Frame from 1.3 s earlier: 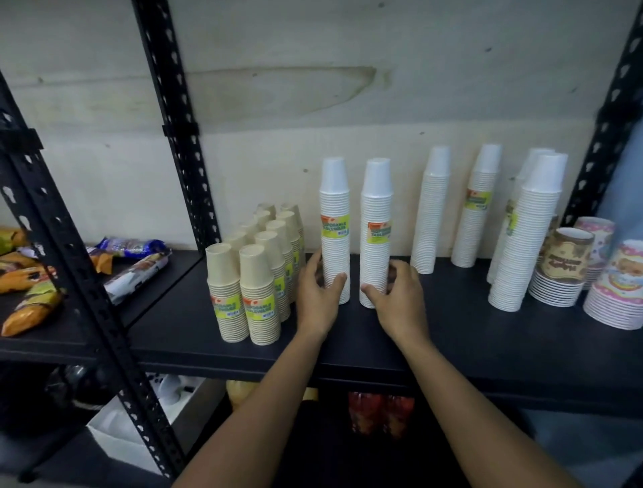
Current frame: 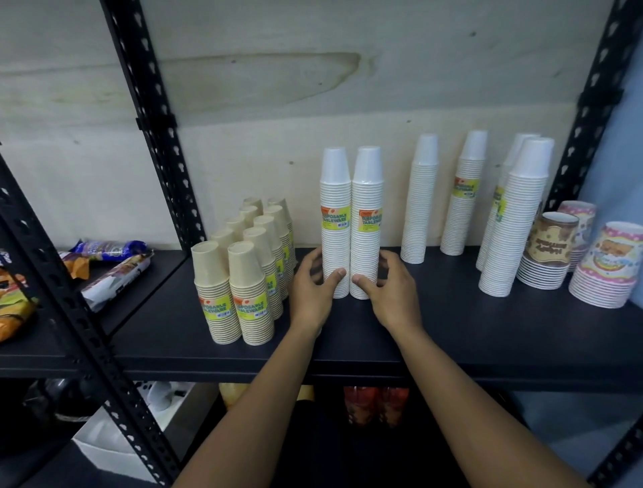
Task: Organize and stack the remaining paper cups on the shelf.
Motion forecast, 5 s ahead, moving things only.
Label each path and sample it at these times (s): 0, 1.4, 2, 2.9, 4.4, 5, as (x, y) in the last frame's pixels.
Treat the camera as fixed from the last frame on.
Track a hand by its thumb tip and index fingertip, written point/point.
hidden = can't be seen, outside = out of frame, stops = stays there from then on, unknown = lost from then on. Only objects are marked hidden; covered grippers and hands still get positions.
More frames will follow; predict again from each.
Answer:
tall white cup stack: (367, 223) (384, 207) stops
tall white cup stack: (420, 199) (420, 199) (420, 199) (425, 195) (342, 248) (332, 241)
tall white cup stack: (515, 218) (515, 218) (515, 218) (515, 215) (377, 244) (366, 241)
left hand: (342, 270)/(326, 247) (342, 269)/(320, 249) (437, 264)/(422, 246) (437, 236)/(408, 224) (344, 295)/(328, 265) (343, 299)/(317, 264)
right hand: (354, 276)/(375, 254) (374, 283)/(402, 256) (482, 284)/(539, 258) (479, 257)/(527, 243) (359, 291)/(386, 262) (362, 293)/(386, 267)

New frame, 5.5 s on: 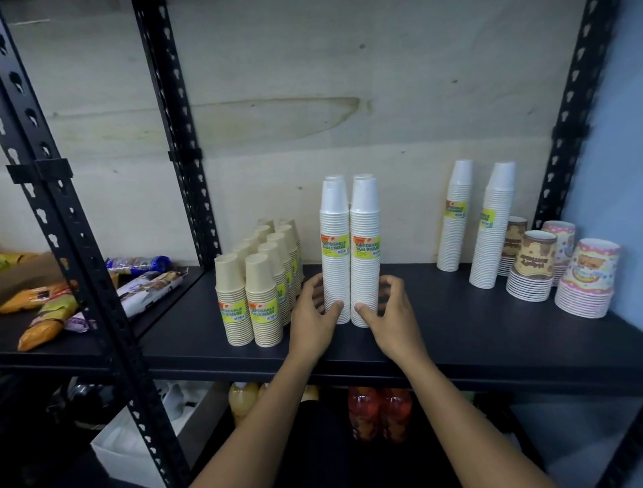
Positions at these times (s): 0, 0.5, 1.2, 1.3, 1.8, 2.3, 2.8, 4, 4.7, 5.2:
tall white cup stack: (455, 215) (455, 215) (455, 215) (455, 215) (455, 215) (455, 215) (457, 214) (460, 212) (368, 257) (332, 269)
tall white cup stack: (492, 225) (492, 225) (492, 225) (492, 225) (492, 225) (492, 225) (498, 222) (523, 219) (420, 265) (369, 268)
left hand: (341, 303)/(324, 274) (342, 301)/(330, 276) (342, 301)/(326, 279) (344, 302)/(325, 278) (344, 303)/(310, 270) (442, 292)/(420, 255) (461, 237)/(440, 217) (470, 241)/(450, 215) (381, 287)/(351, 259) (349, 293)/(322, 270)
right hand: (358, 305)/(378, 281) (357, 304)/(378, 280) (354, 305)/(376, 282) (353, 306)/(376, 283) (361, 301)/(390, 268) (456, 286)/(476, 268) (493, 236)/(516, 212) (512, 227)/(543, 199) (417, 273)/(436, 235) (372, 279)/(383, 242)

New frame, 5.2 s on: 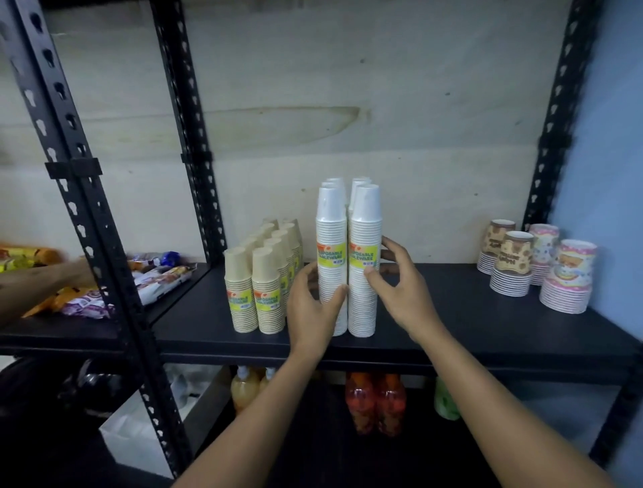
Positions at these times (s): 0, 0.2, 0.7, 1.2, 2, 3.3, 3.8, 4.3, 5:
brown patterned cup stack: (495, 246) (495, 246) (495, 246) (495, 246) (495, 246) (497, 242) (453, 237) (438, 286) (430, 295)
brown patterned cup stack: (513, 264) (513, 264) (513, 264) (513, 264) (513, 264) (510, 262) (500, 267) (475, 293) (471, 297)
left hand: (346, 283)/(322, 262) (344, 290)/(319, 267) (344, 320)/(321, 287) (344, 317)/(321, 282) (462, 311)/(455, 285) (502, 234)/(498, 225) (461, 219)/(433, 201) (448, 266)/(423, 247) (435, 333)/(412, 276)
right hand: (367, 270)/(377, 237) (362, 294)/(382, 261) (357, 319)/(375, 294) (357, 315)/(375, 292) (473, 313)/(487, 294) (509, 258)/(519, 235) (498, 263)/(521, 235) (475, 292)/(496, 255) (468, 327)/(482, 289)

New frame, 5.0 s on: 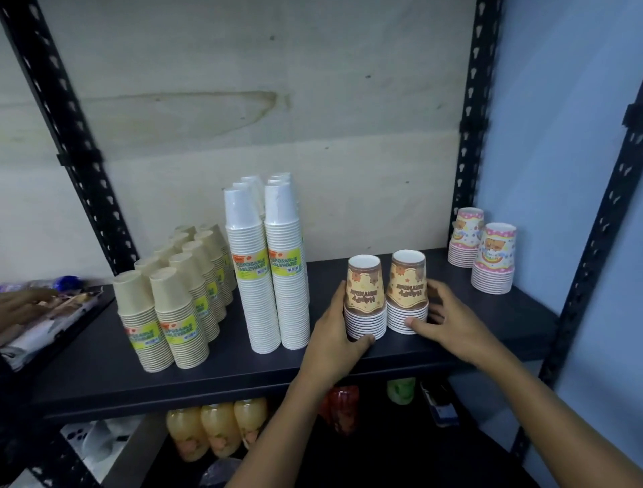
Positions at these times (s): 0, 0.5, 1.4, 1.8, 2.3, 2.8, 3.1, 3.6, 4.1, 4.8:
pink patterned cup stack: (465, 237) (465, 237) (465, 237) (465, 237) (465, 237) (465, 237) (468, 236) (464, 238) (432, 231) (364, 253)
pink patterned cup stack: (494, 259) (494, 259) (494, 259) (494, 259) (494, 259) (494, 259) (495, 257) (493, 258) (470, 242) (403, 249)
left hand: (374, 338)/(346, 278) (377, 334)/(354, 286) (378, 336)/(351, 291) (377, 331)/(334, 276) (421, 305)/(398, 262) (497, 209)/(471, 189) (486, 215)/(472, 195) (477, 224)/(480, 205) (447, 208)/(449, 195) (377, 243)/(373, 228)
right hand: (407, 325)/(417, 283) (406, 330)/(414, 282) (407, 335)/(414, 284) (409, 326)/(423, 272) (463, 296)/(475, 263) (502, 234)/(522, 202) (499, 239)/(514, 216) (495, 242)/(501, 223) (482, 231)/(484, 213) (414, 248)/(408, 235)

